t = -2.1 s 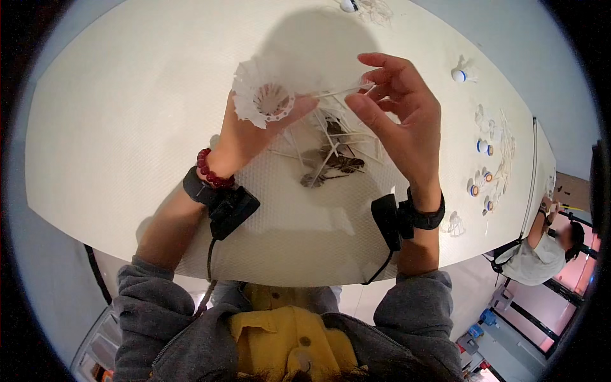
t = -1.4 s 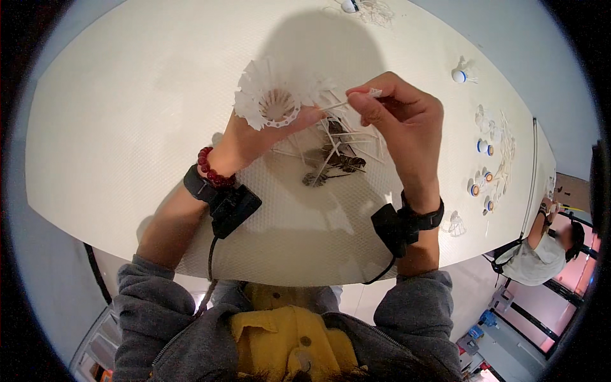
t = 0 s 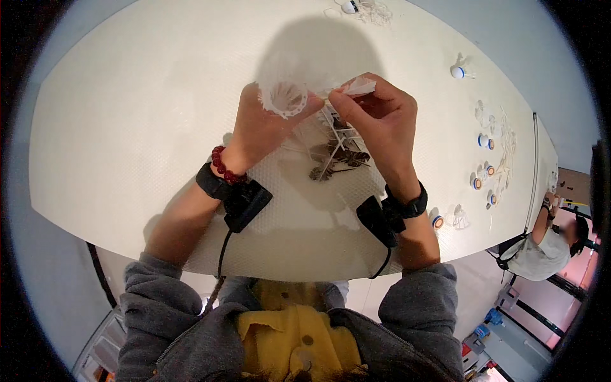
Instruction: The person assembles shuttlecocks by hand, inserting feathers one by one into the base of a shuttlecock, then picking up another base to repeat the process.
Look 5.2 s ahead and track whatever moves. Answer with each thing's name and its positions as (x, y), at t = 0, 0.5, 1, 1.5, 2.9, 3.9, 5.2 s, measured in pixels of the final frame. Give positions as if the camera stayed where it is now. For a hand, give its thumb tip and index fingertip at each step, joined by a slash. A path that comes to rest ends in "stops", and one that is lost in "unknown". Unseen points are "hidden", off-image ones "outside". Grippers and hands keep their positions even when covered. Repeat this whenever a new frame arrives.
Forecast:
white feather shuttlecock: (285, 90) (303, 92) (308, 100) (308, 98) (313, 108) (318, 107) (320, 108)
white feather: (349, 90) (372, 78) (360, 77) (351, 78) (333, 87) (338, 84) (338, 87)
left hand: (319, 104)/(312, 98) (309, 107)/(316, 84) (316, 120)/(315, 73) (311, 119)/(308, 71) (317, 132)/(331, 108) (312, 131)/(318, 70) (312, 122)/(319, 83)
right hand: (335, 96)/(342, 102) (364, 84)/(358, 79) (345, 80)/(347, 83) (336, 83)/(344, 89) (328, 95)/(333, 94) (341, 86)/(345, 87) (354, 82)/(344, 94)

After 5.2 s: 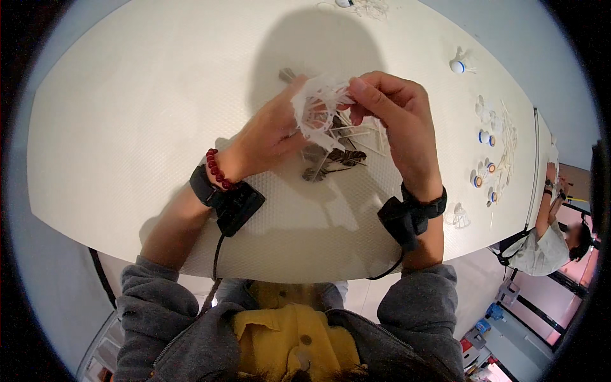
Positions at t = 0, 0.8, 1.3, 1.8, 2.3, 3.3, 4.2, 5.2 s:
white feather shuttlecock: (318, 111) (320, 112) (287, 81) (286, 78) (281, 75) (279, 95) (271, 97) (261, 92)
white feather with split vane: hidden hidden (381, 123) (384, 127) (381, 129) (342, 87) (341, 86) (334, 84)
left hand: (310, 127)/(317, 84) (308, 130)/(321, 91) (296, 104)/(305, 87) (301, 102)/(308, 88) (300, 101)/(301, 89) (316, 112)/(315, 94) (308, 116)/(307, 101) (297, 108)/(289, 93)
right hand: (355, 84)/(344, 96) (349, 98)/(355, 97) (404, 70)/(395, 70) (385, 109)/(388, 105) (378, 108)/(379, 103) (340, 92)/(339, 101) (343, 85)/(341, 95) (315, 92)/(315, 92)

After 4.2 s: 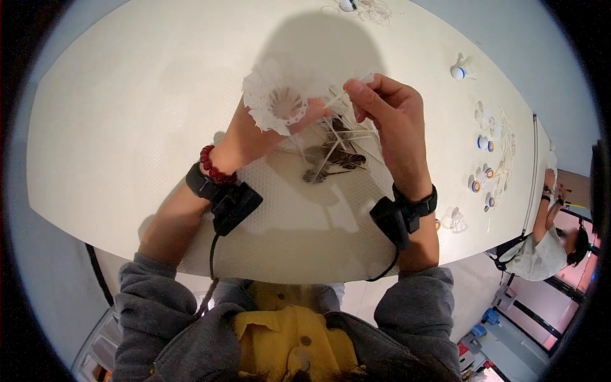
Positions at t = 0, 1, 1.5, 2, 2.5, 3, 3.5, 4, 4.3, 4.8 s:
white feather shuttlecock: (280, 97) (269, 91) (266, 95) (259, 94) (262, 94) (270, 94) (264, 107) (269, 98) (266, 102) (264, 94)
white feather with split vane: (349, 89) (343, 87) (336, 88) (335, 85) (335, 88) (331, 105) (331, 89) (341, 85) (340, 86) (341, 90)
left hand: (316, 117)/(315, 102) (305, 109)/(297, 94) (299, 110)/(291, 98) (300, 116)/(299, 103) (298, 114)/(290, 101) (290, 107)/(283, 92) (287, 127)/(286, 103) (309, 120)/(305, 95) (298, 118)/(294, 96) (299, 108)/(295, 93)
right hand: (352, 88)/(349, 98) (324, 94)/(323, 94) (320, 97)/(319, 98) (322, 94)/(319, 97) (318, 99)/(316, 98) (307, 105)/(311, 102) (320, 98)/(316, 102) (326, 95)/(324, 95) (323, 96)/(322, 94) (320, 98)/(322, 95)

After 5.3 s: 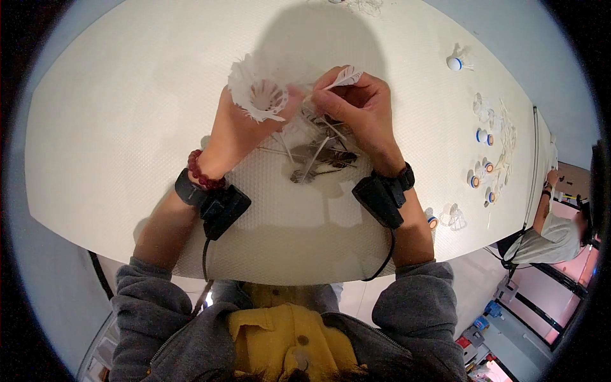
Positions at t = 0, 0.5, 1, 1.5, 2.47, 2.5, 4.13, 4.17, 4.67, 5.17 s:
white feather shuttlecock: (261, 90) (263, 97) (260, 94) (262, 99) (261, 100) (260, 99) (261, 88) (267, 88) (306, 105) (265, 103)
white feather with split vane: (339, 81) (338, 87) (343, 92) (342, 93) (343, 94) (343, 94) (350, 85) (350, 85) (361, 86) (345, 95)
left hand: (298, 106)/(289, 93) (296, 111)/(291, 96) (296, 111)/(288, 93) (295, 115)/(287, 98) (296, 117)/(291, 98) (296, 116)/(291, 97) (294, 106)/(290, 87) (294, 107)/(293, 87) (298, 135)/(299, 85) (279, 113)/(273, 88)
right hand: (317, 95)/(316, 91) (307, 101)/(308, 98) (310, 101)/(312, 99) (310, 105)/(313, 104) (311, 109)/(316, 106) (310, 109)/(315, 106) (319, 95)/(318, 97) (319, 95)/(318, 96) (329, 94)/(334, 95) (313, 101)/(314, 101)

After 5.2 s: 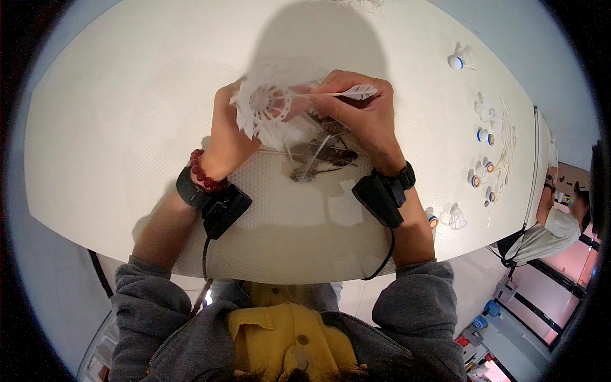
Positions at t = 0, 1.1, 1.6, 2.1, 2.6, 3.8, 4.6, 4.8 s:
white feather shuttlecock: (266, 101) (286, 92) (306, 96) (311, 98) (310, 97) (310, 100) (311, 107) (311, 107)
white feather with split vane: (346, 94) (352, 79) (353, 86) stops
left hand: (280, 111)/(274, 86) (290, 111)/(290, 81) (293, 118)/(300, 78) (296, 120)/(302, 77) (296, 118)/(301, 80) (295, 122)/(302, 80) (298, 126)/(303, 87) (301, 125)/(306, 88)
right hand: (314, 100)/(315, 99) (327, 84)/(328, 89) (327, 87)/(327, 80) (326, 92)/(326, 83) (327, 92)/(327, 84) (322, 92)/(325, 88) (325, 87)/(330, 86) (325, 88)/(330, 85)

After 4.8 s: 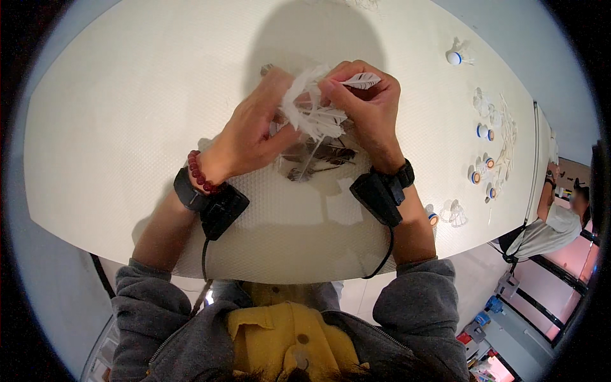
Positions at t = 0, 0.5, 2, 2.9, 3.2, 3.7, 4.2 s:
white feather shuttlecock: (308, 105) (307, 108) (306, 105) (261, 97) (271, 102) (265, 97) (264, 95)
white feather with split vane: (351, 82) (352, 88) (353, 99) (338, 92) stops
left hand: (299, 124)/(303, 87) (299, 129)/(303, 92) (301, 128)/(303, 85) (291, 111)/(280, 94) (288, 114)/(284, 98) (285, 117)/(279, 95) (289, 120)/(283, 95)
right hand: (322, 86)/(327, 83) (321, 90)/(326, 89) (316, 97)/(333, 98) (309, 101)/(314, 97) (305, 104)/(307, 98) (304, 103)/(307, 102) (303, 105)/(306, 104)

